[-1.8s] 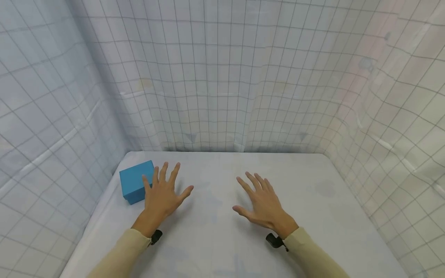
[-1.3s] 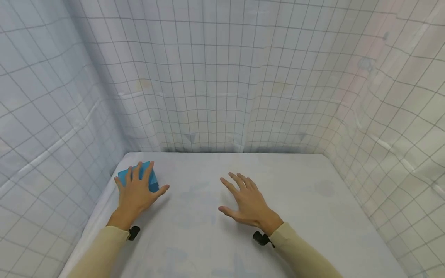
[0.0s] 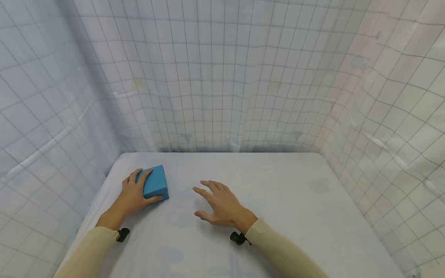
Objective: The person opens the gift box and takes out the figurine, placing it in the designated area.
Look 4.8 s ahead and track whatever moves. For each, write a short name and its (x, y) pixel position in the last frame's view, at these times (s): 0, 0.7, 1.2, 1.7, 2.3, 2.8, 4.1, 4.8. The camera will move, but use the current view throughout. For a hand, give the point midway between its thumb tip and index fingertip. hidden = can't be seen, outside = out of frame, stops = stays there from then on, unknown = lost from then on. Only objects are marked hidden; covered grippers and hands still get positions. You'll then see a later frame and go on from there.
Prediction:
blue gift box base: (158, 195) (186, 204) (199, 210) (207, 213) (218, 216) (224, 220) (229, 221) (228, 215)
blue gift box lid: (152, 180) (184, 190) (202, 194) (208, 197) (219, 200) (226, 203) (228, 204) (229, 202)
left hand: (150, 183) (179, 193) (193, 197) (199, 198) (208, 201) (214, 204) stops
right hand: (187, 199) (185, 197) (195, 197) (206, 203) (218, 206) (225, 209) (230, 206) (231, 205)

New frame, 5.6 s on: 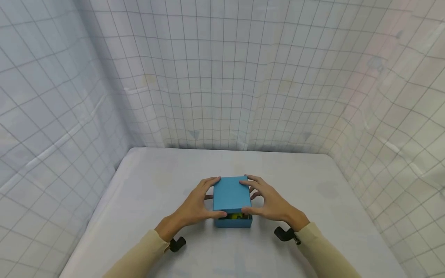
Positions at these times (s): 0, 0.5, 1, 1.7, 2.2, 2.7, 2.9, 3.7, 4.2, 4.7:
blue gift box lid: (232, 193) (226, 189) (214, 179) (196, 177) (189, 178) (186, 182) (186, 184) (184, 189) stops
left hand: (216, 195) (210, 184) (194, 172) (177, 170) (172, 171) (170, 183) (170, 188) (174, 191) (186, 195) (202, 199)
right hand: (234, 195) (230, 185) (222, 177) (203, 177) (196, 179) (192, 189) (192, 193) (189, 199) (198, 198) (212, 196)

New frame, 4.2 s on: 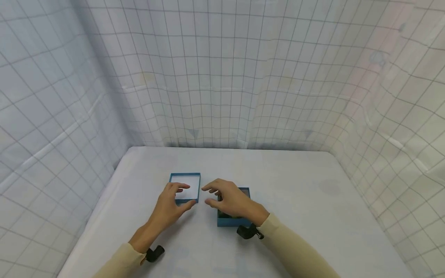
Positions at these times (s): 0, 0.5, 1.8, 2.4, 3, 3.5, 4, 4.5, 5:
yellow figurine with dark spiky hair: (233, 206) (233, 206) (233, 206) (233, 204) (234, 204) (235, 203) (236, 200) (236, 197) (239, 194)
left hand: (185, 194) (202, 198) (221, 204) stops
right hand: (197, 196) (212, 195) (223, 205) (223, 206) (224, 205) (225, 202) (227, 195) (228, 193) (232, 191)

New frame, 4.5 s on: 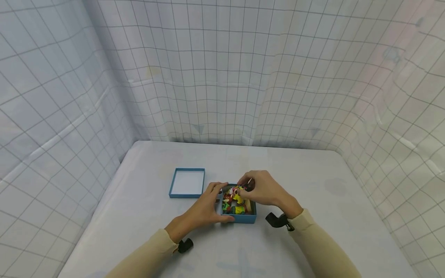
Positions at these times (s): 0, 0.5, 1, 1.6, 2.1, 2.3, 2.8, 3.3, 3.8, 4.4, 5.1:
yellow figurine with dark spiky hair: (241, 194) (244, 191) (248, 187) (254, 182) (259, 179) (261, 179) (264, 181) stops
right hand: (232, 190) (236, 187) (240, 184) (247, 181) (252, 179) (253, 179) (256, 180) (256, 182) (255, 183) stops

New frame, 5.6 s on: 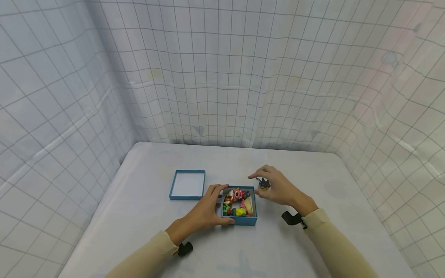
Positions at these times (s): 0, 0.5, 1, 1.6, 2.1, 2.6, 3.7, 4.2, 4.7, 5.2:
orange and green figurine: (227, 203) (227, 203) (227, 203) (227, 203) (228, 204) (229, 203) (229, 201) (232, 191) (241, 186) (253, 181)
right hand: (245, 185) (234, 195) (225, 198) (221, 202) (219, 202) (219, 201) (220, 199) (224, 188) (233, 182) (244, 177)

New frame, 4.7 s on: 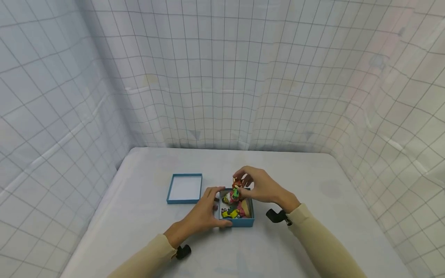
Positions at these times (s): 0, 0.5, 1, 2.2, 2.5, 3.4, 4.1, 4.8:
orange and green figurine: (237, 188) (249, 182) (259, 180) (272, 179) (274, 180) (275, 185) stops
right hand: (229, 184) (240, 179) (251, 177) (264, 175) (265, 177) (267, 184) (267, 188) (266, 188)

